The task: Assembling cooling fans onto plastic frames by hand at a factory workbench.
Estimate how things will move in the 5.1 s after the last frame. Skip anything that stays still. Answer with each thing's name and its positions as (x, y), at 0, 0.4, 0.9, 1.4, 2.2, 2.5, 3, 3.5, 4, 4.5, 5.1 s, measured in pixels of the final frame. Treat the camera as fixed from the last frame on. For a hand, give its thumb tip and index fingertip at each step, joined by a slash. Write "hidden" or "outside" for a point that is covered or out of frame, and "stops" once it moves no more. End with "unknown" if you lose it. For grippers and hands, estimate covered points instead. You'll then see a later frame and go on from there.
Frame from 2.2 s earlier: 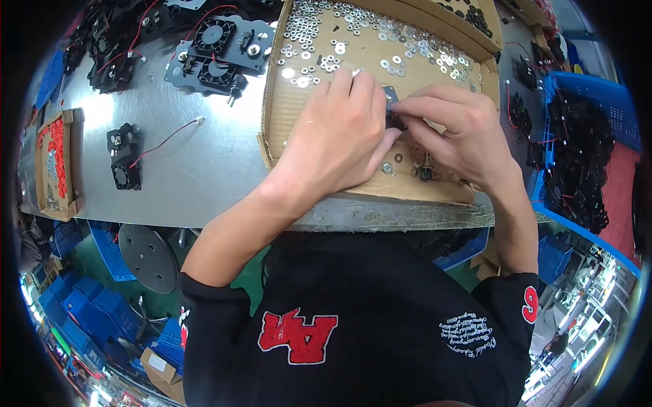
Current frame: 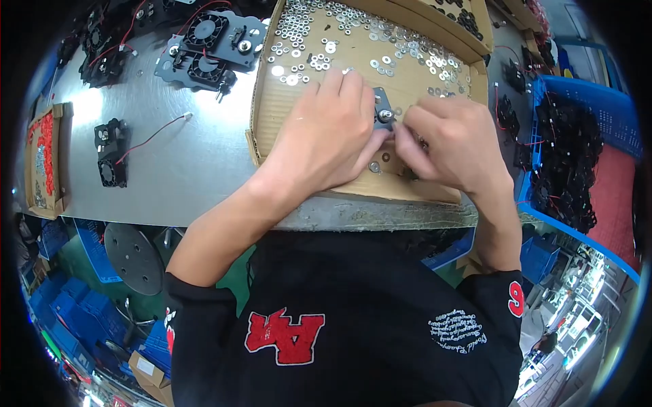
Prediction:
black fan and frame assembly with red wire: (381, 112) (396, 129) (392, 249) (392, 260) (400, 234) (378, 218) (144, 133) stops
black fan and frame assembly with red wire: (506, 116) (506, 116) (506, 116) (506, 116) (506, 116) (506, 116) (506, 116) (499, 103) (457, 233) (357, 189) (342, 199)
small metal socket tool: hidden hidden hidden hidden hidden (415, 231) (467, 208) hidden hidden hidden hidden
left hand: (376, 133)/(362, 88) (401, 148)/(411, 90) (391, 253)/(411, 213) (384, 258)/(405, 225) (399, 238)/(404, 204) (381, 227)/(381, 185) (170, 130)/(137, 111) (188, 192)/(172, 179) (414, 222)/(474, 180) (352, 212)/(333, 149) (307, 171)/(376, 168)
right hand: (411, 126)/(410, 115) (421, 159)/(431, 112) (410, 255)/(417, 235) (412, 267)/(415, 248) (417, 238)/(416, 218) (394, 225)/(396, 201) (468, 197)/(473, 190) (497, 115)/(510, 106) (433, 242)/(472, 198) (460, 104)/(462, 94) (444, 191)/(448, 178)

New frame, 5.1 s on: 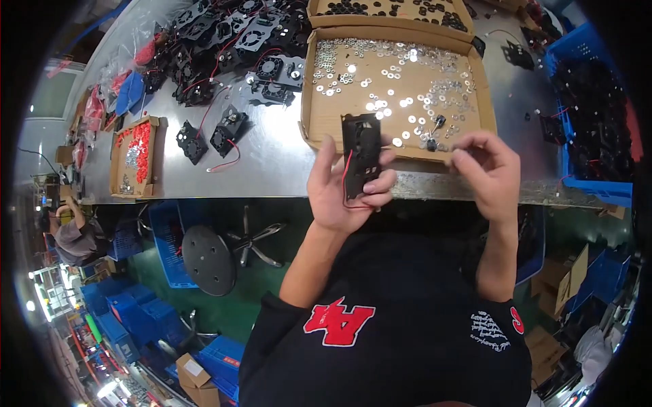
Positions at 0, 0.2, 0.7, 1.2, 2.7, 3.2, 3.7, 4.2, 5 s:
black fan and frame assembly with red wire: (361, 155) (376, 161) (403, 170) (412, 174) (394, 185) (343, 182) (309, 181) (320, 187) (351, 193)
long silver screw: (449, 163) (422, 178) (422, 202) (430, 197) (419, 187) (369, 166) (316, 146) (352, 155) (376, 178)
small black ring spacer: hidden hidden hidden hidden hidden hidden hidden (374, 146) (378, 183)
left hand: (335, 138)/(387, 136) (356, 162)/(406, 147) (406, 178)/(413, 153) (394, 198)/(359, 146) (411, 189)/(411, 169) (349, 169)/(342, 157) (312, 165)/(300, 150) (344, 169)/(328, 157) (369, 183)/(371, 163)
right hand: (457, 155)/(458, 144) (435, 188)/(435, 177) (437, 198)/(427, 176) (438, 192)/(430, 186) (424, 192)/(424, 179) (398, 13)/(398, 9) outside (382, 152)/(372, 134) (386, 191)/(382, 172)

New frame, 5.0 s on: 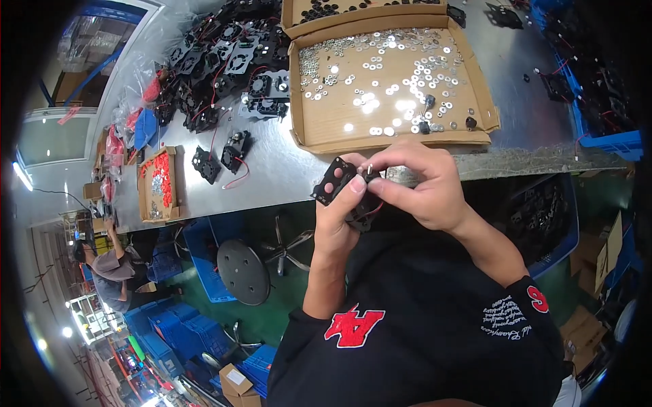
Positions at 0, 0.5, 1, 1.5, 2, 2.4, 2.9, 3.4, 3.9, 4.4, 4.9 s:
black fan and frame assembly with red wire: (344, 190) (351, 188) (370, 197) (369, 197) (372, 182) (378, 177) (379, 178) (370, 178) (365, 187) (358, 195) (374, 195)
long silver screw: (369, 171) (371, 173) (366, 180) (362, 187) (377, 184) (382, 177) hidden hidden hidden hidden hidden
left hand: (360, 177)/(364, 157) (363, 215)/(371, 161) (384, 205)/(374, 159) (383, 204)/(368, 165) (383, 197)/(359, 168) (384, 191)/(365, 147) (380, 188)/(370, 148) (373, 173)/(356, 150) (374, 187)/(356, 160) (369, 193)/(350, 170) (383, 196)/(368, 171)
right hand: (381, 183)/(373, 165) (393, 184)/(375, 167) (394, 193)/(385, 180) (391, 197)/(383, 181) (390, 179)/(383, 174) (393, 173)/(389, 167) (390, 175)/(393, 168) (382, 24)/(381, 16) (335, 7)/(332, 2) outside (411, 1)/outside

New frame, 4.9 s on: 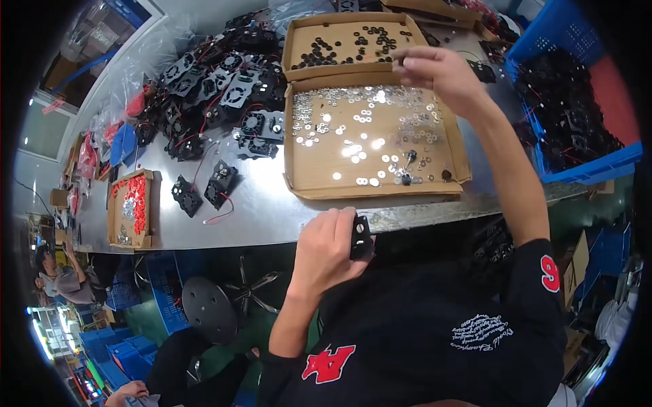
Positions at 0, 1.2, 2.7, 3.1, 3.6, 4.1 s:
black fan and frame assembly with red wire: (360, 237) (395, 235) (368, 233) (380, 230) (393, 226) (392, 223)
small black ring spacer: (400, 62) (400, 234) (370, 236) (380, 234) hidden hidden
silver washer: hidden hidden hidden (413, 196) (399, 229) hidden
left hand: (367, 238)/(355, 214) (382, 245)/(384, 216) (365, 240)/(357, 212) (377, 235)/(372, 206) (381, 236)/(381, 211) (379, 222)/(377, 204)
right hand: (408, 60)/(395, 54) (410, 243)/(402, 214) (404, 118)/(399, 117) (423, 198)/(411, 187) (408, 231)/(404, 222) (398, 226)/(399, 225)

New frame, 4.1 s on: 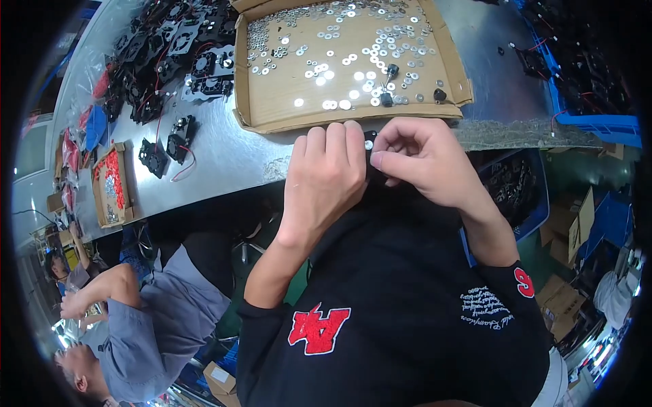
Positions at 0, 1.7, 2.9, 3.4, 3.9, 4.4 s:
black fan and frame assembly with red wire: (371, 156) (344, 164) (350, 164) (359, 149) (369, 145) (375, 147)
silver washer: hidden (344, 168) (351, 169) (365, 155) hidden hidden
left hand: (355, 154)/(350, 133) (346, 166)/(329, 144) (346, 181)/(332, 148) (355, 164)/(338, 143) (352, 150)/(345, 146) (353, 147)/(348, 148)
right hand: (377, 159)/(379, 157) outside (330, 13)/(335, 6) (379, 158)/(366, 145) (388, 162)/(376, 149) (388, 167)/(393, 155)

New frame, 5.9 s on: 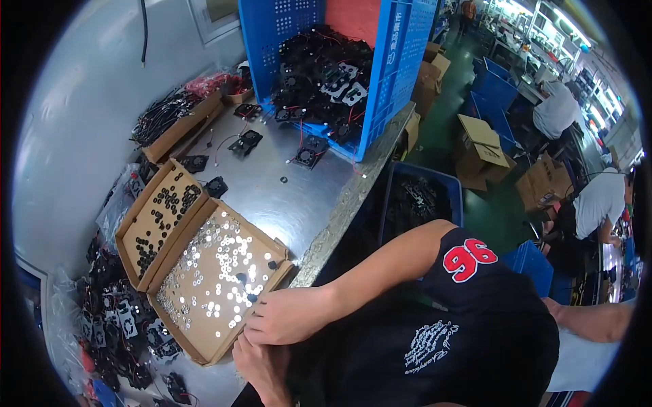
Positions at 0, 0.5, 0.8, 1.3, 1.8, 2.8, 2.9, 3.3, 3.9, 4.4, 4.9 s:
black fan and frame assembly with red wire: hidden hidden hidden hidden (247, 334) (245, 353) (247, 354) (249, 355) (234, 361) (166, 380) (156, 380)
small metal socket tool: hidden hidden hidden hidden hidden (270, 337) (268, 336) (276, 332) (303, 294) hidden hidden
left hand: (275, 329)/(260, 324) (272, 331)/(248, 317) (273, 328)/(249, 314) (266, 333)/(244, 330) (269, 335)/(243, 335) (266, 332)/(245, 329) (267, 331)/(246, 329) (265, 332)/(245, 332) (242, 342)/(230, 343) (172, 369)/(160, 383) (205, 361)/(187, 373)
right hand: (272, 335)/(257, 325) (273, 337)/(274, 329) (272, 335)/(275, 327) (268, 342)/(273, 333) (272, 343)/(271, 334) (279, 349)/(257, 331) (276, 348)/(257, 332) (283, 340)/(270, 323) (289, 295)/(288, 279) (293, 302)/(293, 291) (266, 150)/(258, 125)

